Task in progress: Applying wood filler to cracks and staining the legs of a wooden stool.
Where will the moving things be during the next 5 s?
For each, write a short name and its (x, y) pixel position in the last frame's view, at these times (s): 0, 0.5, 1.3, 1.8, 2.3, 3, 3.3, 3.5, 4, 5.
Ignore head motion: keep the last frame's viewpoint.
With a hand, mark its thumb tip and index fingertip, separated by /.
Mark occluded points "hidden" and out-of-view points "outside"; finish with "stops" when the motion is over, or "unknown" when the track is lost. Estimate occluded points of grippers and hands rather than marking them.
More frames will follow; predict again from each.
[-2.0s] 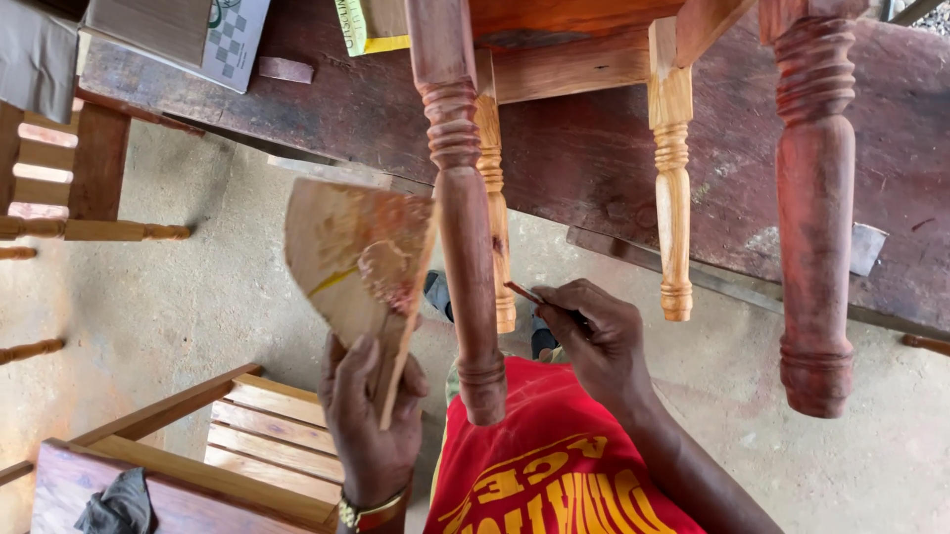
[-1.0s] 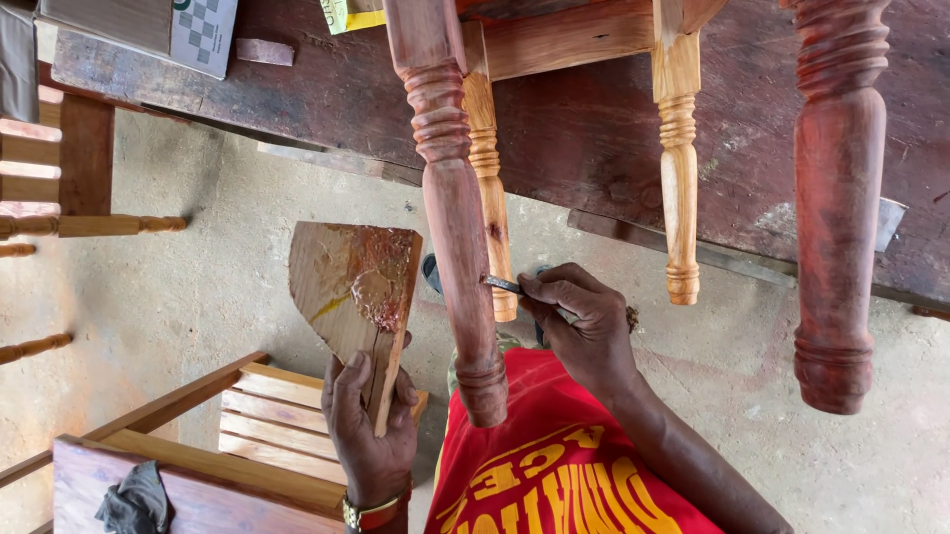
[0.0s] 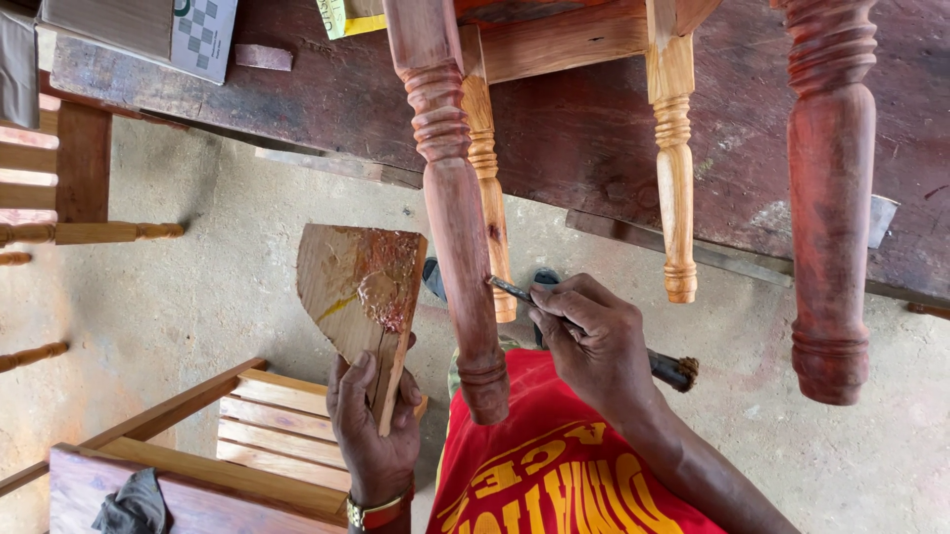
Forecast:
wedge-shaped wooden palette with filler: (365, 298) (368, 298) (377, 282) (379, 282) (340, 306) (374, 293) (370, 294) (368, 295) (371, 296) (376, 298)
thin metal filler blade: (515, 291) (518, 285) (477, 339) (472, 347) (534, 281) (524, 277) (529, 273) (527, 274) (527, 289) (519, 263)
left hand: (358, 356)/(374, 336) (359, 357)/(374, 334) (388, 363)/(389, 341) (384, 367)/(388, 347) (337, 370)/(353, 344) (368, 355)/(386, 334) (363, 355)/(383, 333) (362, 356)/(380, 335) (362, 355)/(381, 336) (366, 357)/(388, 340)
right hand: (534, 310)/(528, 297) (536, 308)/(531, 289) (512, 344)/(500, 327) (506, 357)/(489, 341) (547, 305)/(539, 287) (537, 296)/(535, 280) (542, 297)/(539, 277) (546, 298)/(538, 281) (545, 314)/(538, 298) (537, 292)/(533, 282)

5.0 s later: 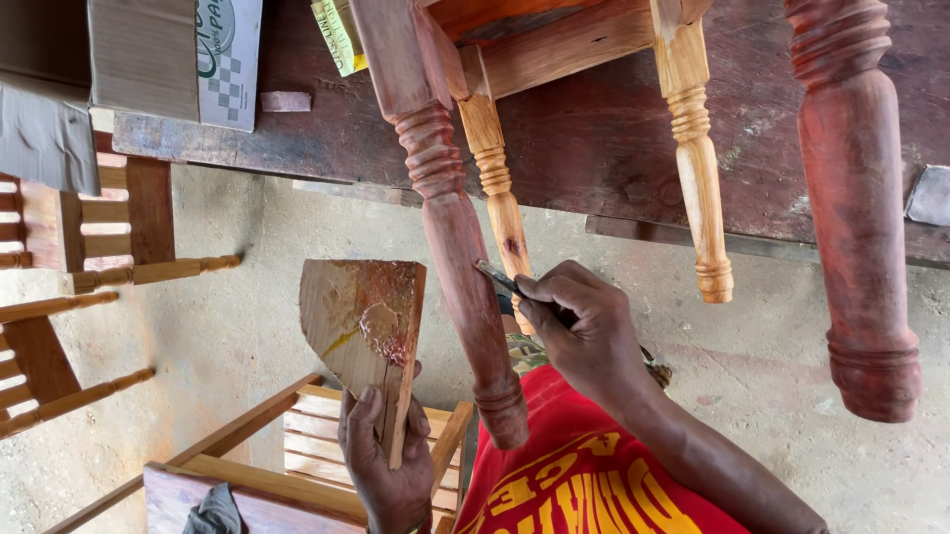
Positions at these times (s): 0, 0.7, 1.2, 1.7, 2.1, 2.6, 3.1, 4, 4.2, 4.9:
wedge-shaped wooden palette with filler: (367, 331) (358, 322) (360, 316) (330, 341) (338, 344) (344, 344) (346, 343) (353, 342) stops
thin metal filler blade: (502, 279) (465, 355) (442, 364) (507, 271) (512, 257) (505, 270) (507, 262) (500, 260) (509, 284) (505, 279)
left hand: (362, 390)/(384, 369) (371, 401)/(373, 372) (371, 395)/(377, 372) (344, 411)/(351, 384) (348, 409)/(356, 382) (351, 406)/(360, 382) (353, 404)/(364, 382) (356, 402)/(368, 379) stops
right hand: (524, 306)/(518, 297) (503, 364)/(480, 345) (476, 373)/(452, 357) (526, 298)/(514, 285) (532, 277)/(523, 262) (524, 291)/(519, 280) (525, 288)/(519, 275) (519, 288)/(519, 281) (523, 303)/(521, 294) (524, 305)/(521, 296)

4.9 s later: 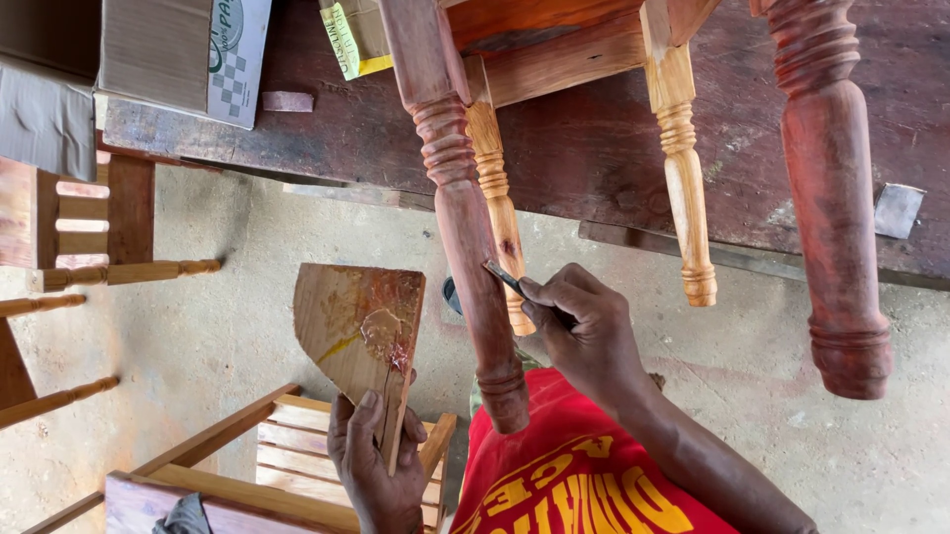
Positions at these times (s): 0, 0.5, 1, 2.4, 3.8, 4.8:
thin metal filler blade: (509, 279) (509, 290) (519, 299) (450, 368) (518, 323) (519, 323)
right hand: (527, 305)/(523, 296) (526, 312)/(523, 309) (538, 321)/(529, 307) (484, 381)/(461, 356) (531, 344)/(527, 329) (532, 347)/(530, 339)

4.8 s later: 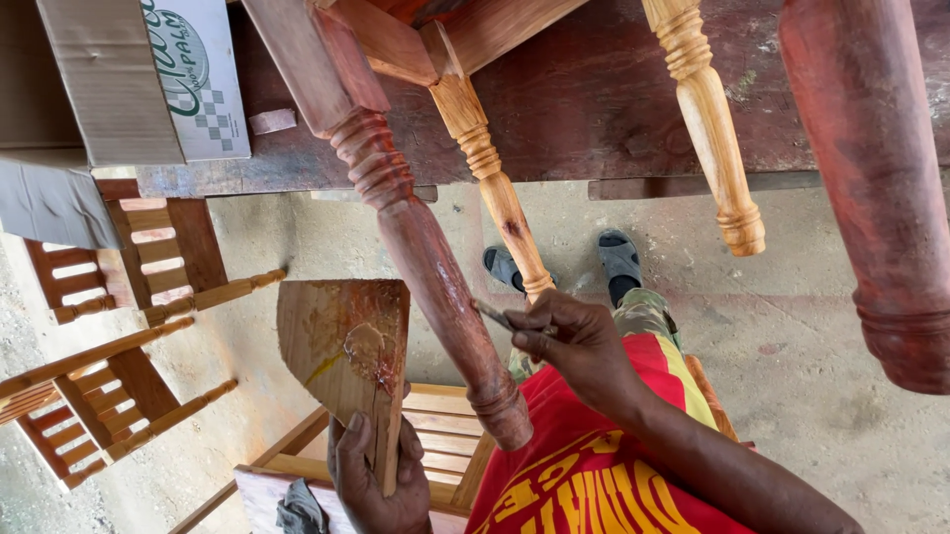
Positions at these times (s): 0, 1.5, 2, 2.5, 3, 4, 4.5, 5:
wedge-shaped wooden palette with filler: (349, 352) (335, 358) (318, 372) (350, 353) (354, 359) (333, 381) (353, 382) (357, 383)
thin metal filler blade: (497, 316) (501, 352) (499, 330) (491, 391) (453, 413) (508, 295) (502, 297) (497, 297)
left hand: (352, 416)/(368, 383) (357, 429)/(361, 401) (342, 448)/(351, 411) (373, 443)/(372, 410) (376, 456)/(384, 413) (342, 447)/(355, 406) (358, 448)/(368, 405) (361, 448)/(374, 408)
right hand: (515, 339)/(512, 331) (516, 360)/(507, 349) (516, 347)/(513, 340) (523, 390)/(512, 377) (492, 417)/(470, 404) (529, 314)/(514, 302) (520, 315)/(507, 300) (514, 317)/(505, 304)

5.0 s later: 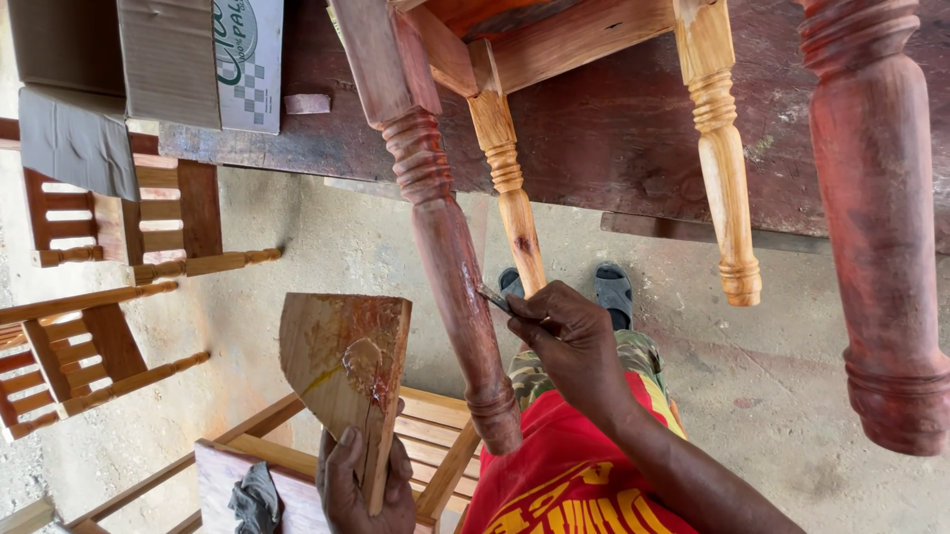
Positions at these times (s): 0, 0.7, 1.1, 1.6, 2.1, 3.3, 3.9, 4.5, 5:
wedge-shaped wooden palette with filler: (349, 366) (347, 371) (349, 371) (351, 370) (344, 369) (334, 348) (323, 358) (285, 361) (330, 352)
thin metal filler blade: (502, 301) (500, 299) (496, 298) (492, 311) (498, 321) (444, 390) (403, 409) (506, 285) (506, 275)
left hand: (344, 432)/(361, 394) (342, 434)/(358, 395) (341, 433)/(362, 398) (343, 432)/(367, 398) (337, 434)/(363, 401) (344, 435)/(348, 407) (330, 445)/(338, 407) (289, 424)/(308, 394) (325, 410)/(355, 381)
right hand: (515, 323)/(509, 309) (515, 325)/(511, 321) (508, 327)/(501, 319) (511, 337)/(505, 324) (512, 343)/(509, 334) (486, 400)/(458, 383) (442, 417)/(418, 396) (515, 316)/(502, 295) (520, 299)/(510, 283)

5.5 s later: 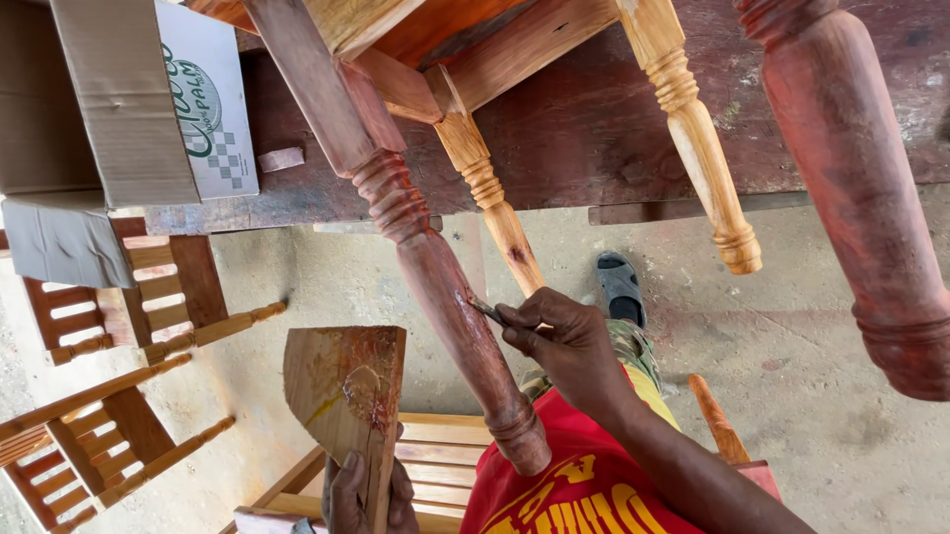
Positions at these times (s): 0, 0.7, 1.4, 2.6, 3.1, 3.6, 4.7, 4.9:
wedge-shaped wooden palette with filler: (349, 398) (353, 399) (351, 401) (351, 399) (372, 374) (372, 385) (353, 409) (356, 408)
thin metal filler blade: (490, 311) (495, 306) (501, 317) (496, 323) (474, 412) (447, 425) (506, 321) (512, 308)
left hand: (349, 454)/(363, 418) (353, 452)/(366, 417) (353, 455)/(368, 422) (353, 457)/(368, 422) (385, 464)/(387, 419) (384, 470)/(384, 429) (358, 473)/(368, 432) (360, 472)/(370, 429)
right hand: (509, 333)/(502, 323) (513, 334)/(502, 324) (515, 343)/(505, 336) (516, 350)/(510, 344) (510, 419)/(492, 400) (493, 432)/(463, 412) (525, 342)/(513, 324) (528, 337)/(518, 319)

